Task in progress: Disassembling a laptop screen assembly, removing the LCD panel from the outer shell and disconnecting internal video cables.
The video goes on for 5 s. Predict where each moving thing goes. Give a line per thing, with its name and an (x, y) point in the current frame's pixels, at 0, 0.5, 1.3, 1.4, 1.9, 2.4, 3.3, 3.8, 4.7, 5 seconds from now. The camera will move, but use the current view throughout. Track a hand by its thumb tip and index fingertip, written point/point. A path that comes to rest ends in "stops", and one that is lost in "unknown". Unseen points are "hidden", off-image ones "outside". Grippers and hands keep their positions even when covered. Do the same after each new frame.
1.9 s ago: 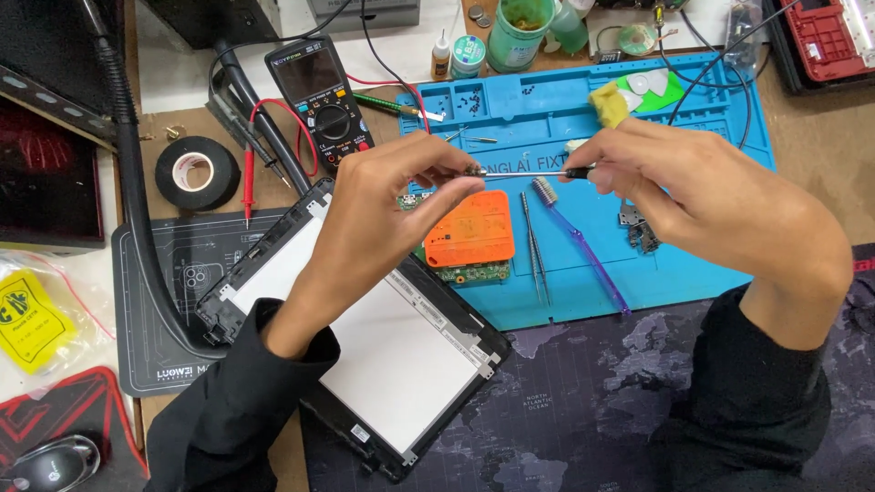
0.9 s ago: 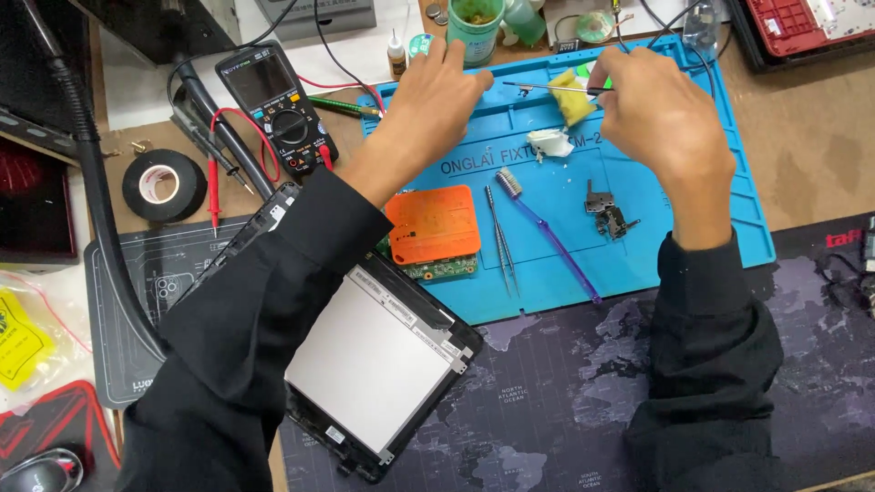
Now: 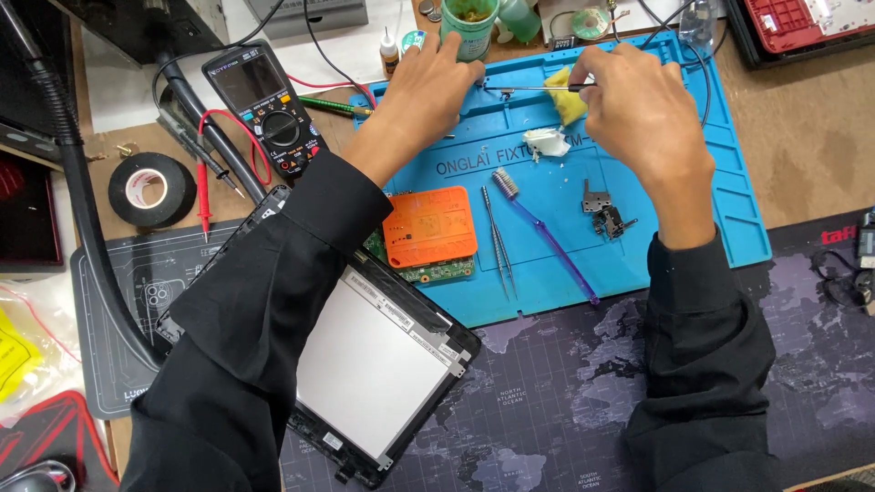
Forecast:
black-handled screwdriver: (555, 89) (561, 80) (568, 86) (568, 87) (565, 90) (568, 93) (600, 144) (599, 181) (493, 180) (421, 213)
metal laptop hinge: (611, 221) (611, 221) (611, 221) (611, 221) (611, 221) (611, 221) (611, 221) (579, 237) (511, 269) hidden
metal laptop hinge: (595, 201) (595, 201) (595, 201) (595, 201) (595, 201) (595, 201) (592, 202) (591, 203) (470, 247) (421, 267)
left hand: (441, 90)/(474, 70) (444, 87)/(472, 74) (488, 95)/(481, 79) (488, 89)/(478, 87) (498, 68)/(498, 65) (512, 81)/(504, 103) (448, 181)/(457, 178) (538, 220)/(546, 214) (436, 229)/(458, 222) (306, 281)/(336, 280)
right hand: (596, 87)/(579, 81) (600, 85)/(585, 77) (622, 84)/(594, 86) (617, 83)/(594, 84) (611, 87)/(590, 88) (594, 89)/(577, 89) (576, 196)/(621, 188) (596, 208)/(613, 220) (471, 250)/(504, 228) (422, 248)/(432, 248)

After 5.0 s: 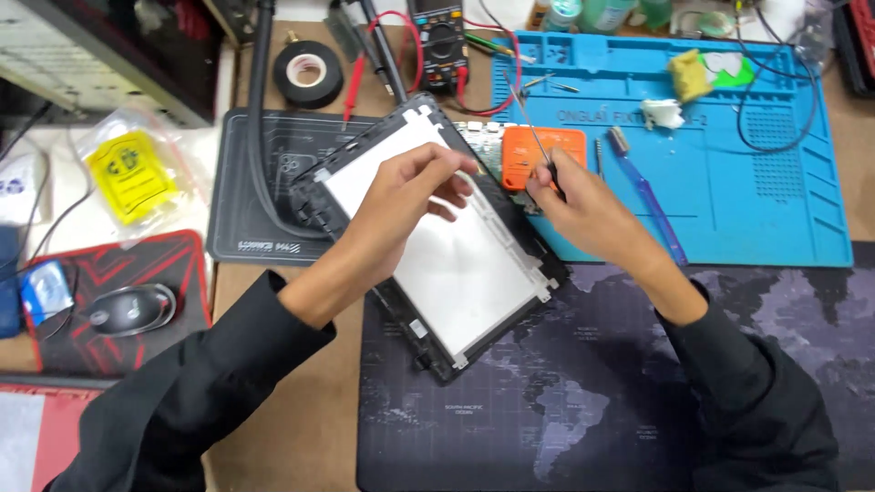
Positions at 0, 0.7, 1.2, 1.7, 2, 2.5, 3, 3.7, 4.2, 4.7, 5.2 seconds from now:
black-handled screwdriver: (541, 148) (521, 181) (529, 182) (533, 185) (536, 195) (549, 190) (543, 183) (375, 175) (193, 193) (197, 198) (135, 186)
metal laptop hinge: hidden hidden hidden hidden hidden hidden (581, 277) hidden hidden (288, 309) (288, 309)
metal laptop hinge: (526, 200) hidden hidden hidden hidden (526, 249) (527, 242) hidden hidden (252, 248) (195, 240)
LCD panel: (435, 243) (435, 243) (433, 237) (429, 235) (420, 239) (417, 243) (416, 247) (240, 276) (78, 380) (98, 391) (81, 422)
black screen bezel: (428, 243) (428, 243) (428, 239) (425, 239) (415, 244) (413, 247) (411, 251) (244, 282) (92, 385) (105, 399) (85, 432)
left hand: (460, 156)/(477, 169) (340, 256)/(348, 243) (360, 261)/(349, 241) (348, 236)/(347, 232) (353, 242)/(361, 223) (361, 237)/(363, 216) (349, 234)/(352, 206) (160, 290)/(173, 266) (6, 430)/(20, 414) (9, 450)/(30, 430) outside/(11, 457)
right hand: (532, 182)/(542, 183) (526, 214)/(535, 221) (530, 221)/(544, 222) (521, 233)/(552, 235) (520, 242)/(553, 244) (526, 233)/(559, 237) (520, 222)/(552, 229) (352, 201)/(346, 191) (218, 233)/(235, 221) (216, 242)/(220, 223) (173, 239)/(174, 220)

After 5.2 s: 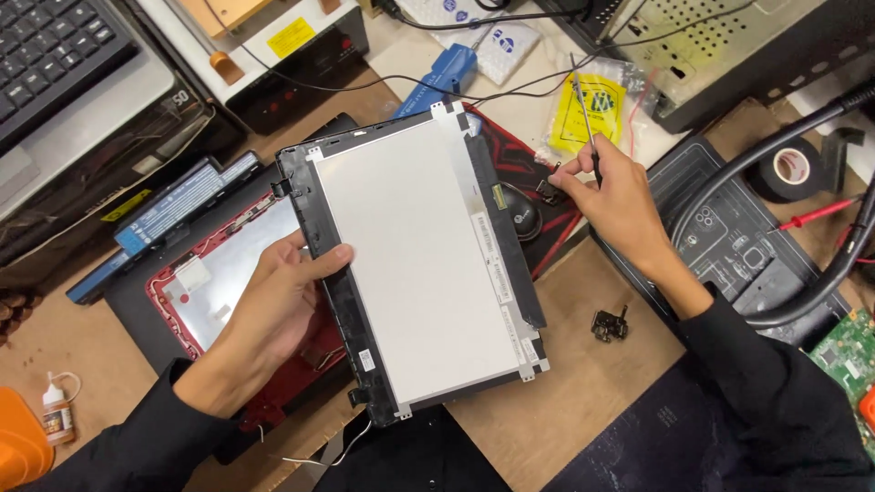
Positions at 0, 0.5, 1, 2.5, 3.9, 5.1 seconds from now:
black-handled screwdriver: (589, 130) (510, 144) (585, 165) outside hidden (559, 164)
metal laptop hinge: (548, 189) (555, 194) (563, 201) (550, 182) hidden hidden
LCD panel: (421, 260) (399, 261) (455, 251) (708, 256) (709, 192) (709, 192)
black screen bezel: (409, 265) (382, 269) (445, 252) (720, 254) (680, 200) (680, 200)
red laptop back cover: (246, 280) (246, 280) (246, 280) (246, 280) (246, 280) (314, 271)
left hand: (352, 244)/(348, 231) (311, 258)/(309, 245) (378, 234)/(374, 221) (626, 227)/(615, 212) (272, 213)/(295, 197) (211, 286)/(186, 255)
right hand: (555, 183)/(581, 175) (494, 185)/(526, 202) (544, 217)/(585, 204) (819, 229)/(874, 252) (477, 137)/(479, 136) (388, 192)/(371, 136)

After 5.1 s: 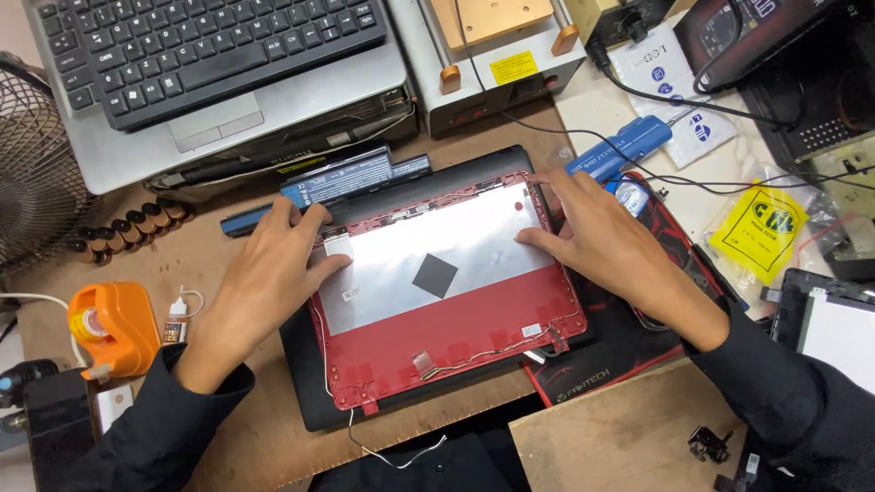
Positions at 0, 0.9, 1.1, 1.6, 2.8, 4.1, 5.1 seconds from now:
black laptop battery with blue label: (332, 187) (332, 187) (332, 187) (337, 184) (332, 185) (460, 158) (466, 171)
small silver tape roll: hidden hidden hidden hidden hidden (356, 180) (205, 220)
left hand: (339, 263)/(326, 226) (306, 253)/(297, 223) (268, 254)/(268, 230) (256, 225)/(258, 203) (256, 225)/(250, 207) (350, 193)/(370, 186) (284, 268)/(261, 267)
right hand: (532, 238)/(534, 178) (527, 236)/(552, 171) (528, 235)/(553, 172) (418, 184)/(416, 151) (420, 170)/(411, 152) (528, 183)/(520, 160) (522, 201)/(521, 169)

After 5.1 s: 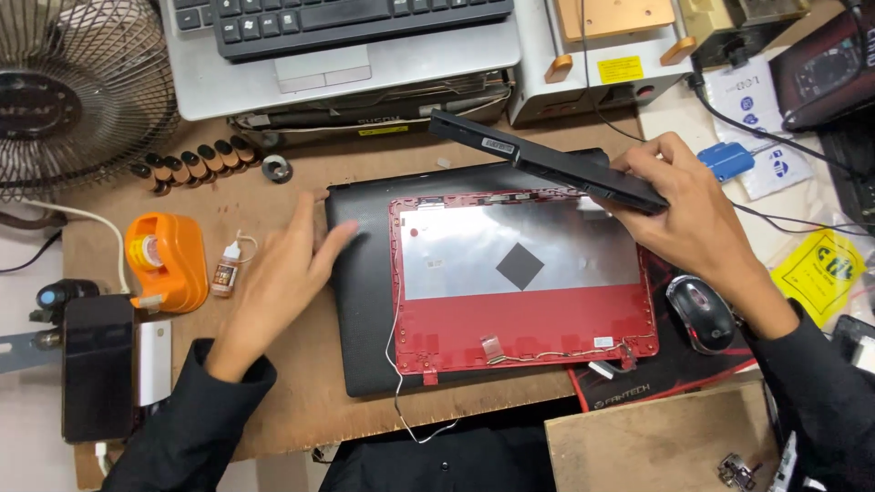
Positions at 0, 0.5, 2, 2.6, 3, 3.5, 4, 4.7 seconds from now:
black laptop battery with blue label: (550, 163) (554, 175) (513, 155) (415, 122) (537, 24) outside outside outside
closed black laptop: (479, 273) (477, 269) (481, 237) stops
left hand: (353, 228)/(324, 224) (367, 245)/(329, 198) (358, 201)/(321, 193) (303, 84)/(283, 84) outside (629, 20)/(594, 10) (637, 35)/outside (737, 202)/(758, 149)
right hand: (601, 201)/(606, 170) (592, 230)/(605, 210) (592, 200)/(589, 160) (489, 223)/(495, 156) (576, 147)/(601, 92) (626, 47)/(677, 22) (614, 14)/outside (730, 205)/(735, 164)

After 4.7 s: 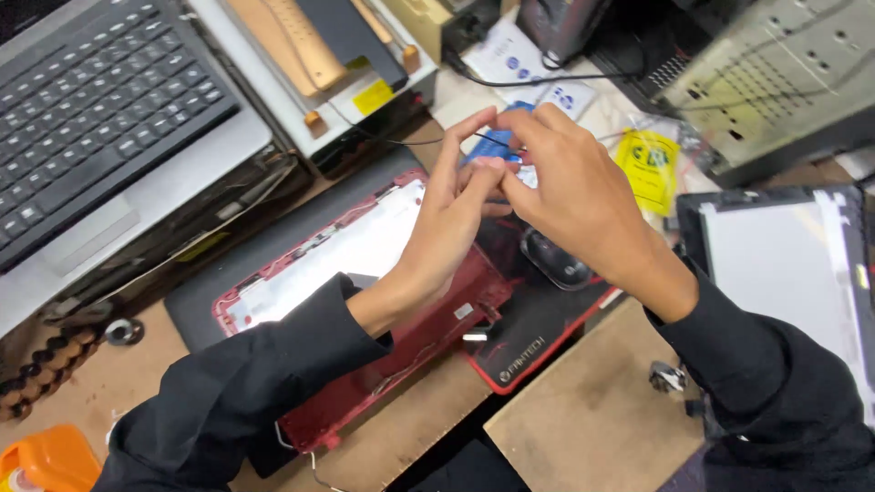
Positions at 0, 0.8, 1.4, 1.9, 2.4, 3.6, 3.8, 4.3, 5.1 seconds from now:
LCD panel: (786, 280) (786, 280) (773, 317) (790, 320) (734, 299) (419, 276) (385, 288) (286, 347) (229, 375)
red laptop back cover: (362, 307) (362, 307) (362, 307) (362, 307) (362, 307) (362, 307) (362, 307) (362, 307) (388, 294)
left hand: (497, 167)/(497, 113) (742, 318)/(721, 296) (740, 309)/(710, 289) (754, 302)/(751, 291) (678, 271)/(674, 268) (319, 248)/(365, 240) (278, 266)/(316, 254) (176, 330)/(229, 310) (126, 374)/(165, 363)
right hand: (504, 168)/(492, 131) (805, 318)/(867, 294) (829, 311)/(874, 293) (856, 306)/outside (829, 274)/(823, 246) (481, 213)/(465, 193) (442, 222)/(427, 198) (396, 203)/(380, 195) (416, 229)/(425, 158)

